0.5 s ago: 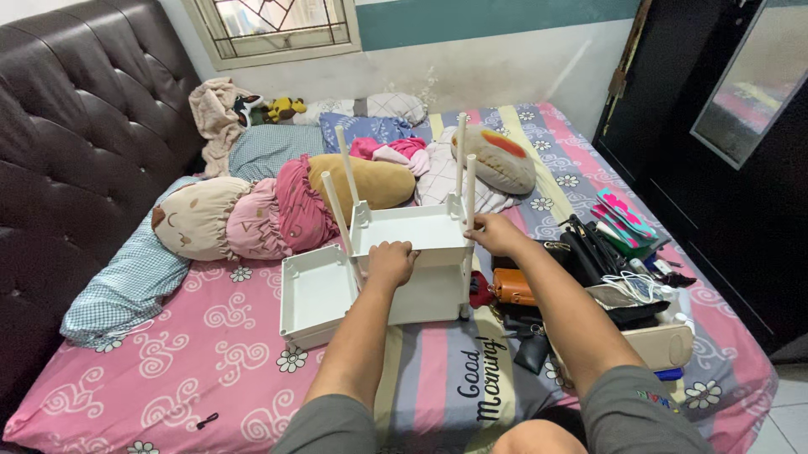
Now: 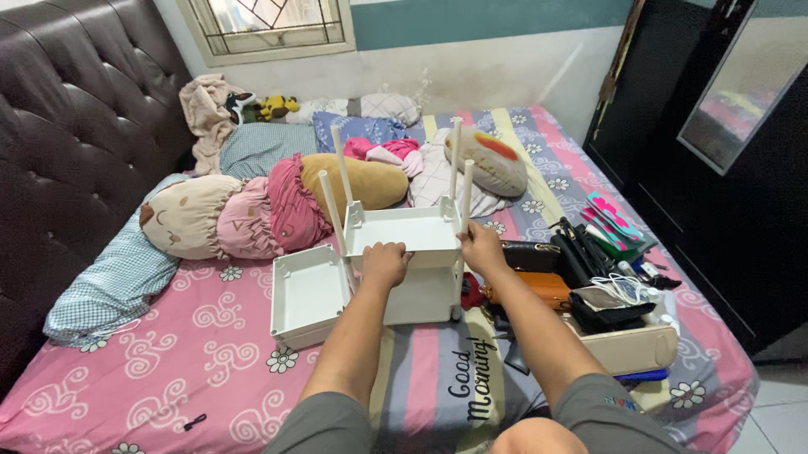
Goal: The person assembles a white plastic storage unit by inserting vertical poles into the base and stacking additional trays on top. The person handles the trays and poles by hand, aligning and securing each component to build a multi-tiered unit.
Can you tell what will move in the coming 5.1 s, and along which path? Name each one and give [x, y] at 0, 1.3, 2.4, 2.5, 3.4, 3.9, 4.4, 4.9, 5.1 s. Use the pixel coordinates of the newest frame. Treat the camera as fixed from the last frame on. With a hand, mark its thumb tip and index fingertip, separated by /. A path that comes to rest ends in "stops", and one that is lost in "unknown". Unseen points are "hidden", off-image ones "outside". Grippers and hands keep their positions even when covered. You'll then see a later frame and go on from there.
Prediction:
white tiered rack with poles: [404, 252] [404, 245] [417, 237] [417, 237] [417, 237] [417, 237] [406, 246] [412, 240] [404, 238]
white plastic tray: [311, 290] [311, 290] [322, 286] [322, 286] [295, 275] [260, 234] [255, 224] [254, 225] [241, 230]
left hand: [411, 254]/[403, 257] [355, 253]/[344, 238] [299, 326]/[290, 318] [289, 327]/[283, 316] [258, 310]/[259, 314] [231, 286]/[236, 290] [254, 277]/[257, 277] [257, 277]/[259, 278] [246, 280]/[250, 283]
right hand: [460, 234]/[465, 230] [459, 232]/[468, 221] [345, 312]/[354, 285] [346, 317]/[356, 290] [318, 284]/[336, 263] [321, 263]/[325, 239] [424, 234]/[456, 245] [410, 228]/[448, 239] [423, 222]/[442, 218]

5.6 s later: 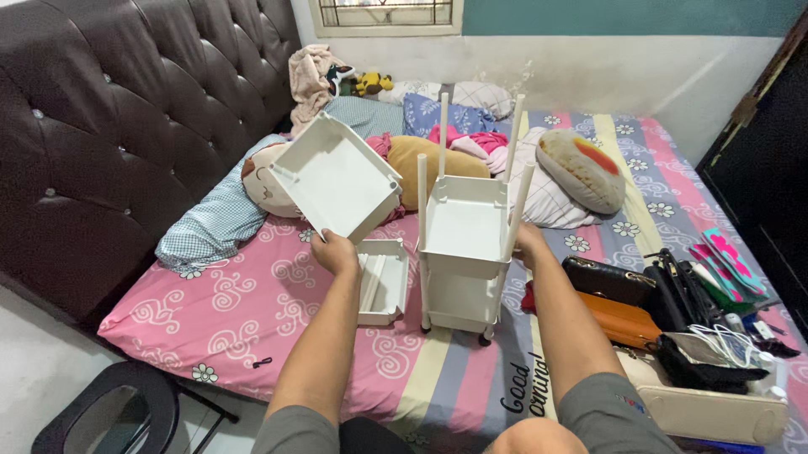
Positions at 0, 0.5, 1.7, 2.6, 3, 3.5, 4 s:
white plastic tray: [336, 179] [323, 68] [541, 152] [549, 57] [526, 81] [519, 106] [497, 114]
left hand: [323, 229]/[326, 233] [317, 153]/[313, 154] [422, 91]/[437, 102] [453, 145]/[448, 140] [420, 163]/[428, 173] [434, 174]/[459, 187] [413, 150]/[423, 151]
right hand: [508, 218]/[502, 228] [550, 156]/[552, 141] [675, 140]/[624, 146] [567, 125]/[567, 105] [599, 98]/[565, 102] [589, 103]/[559, 117] [561, 102]/[540, 127]

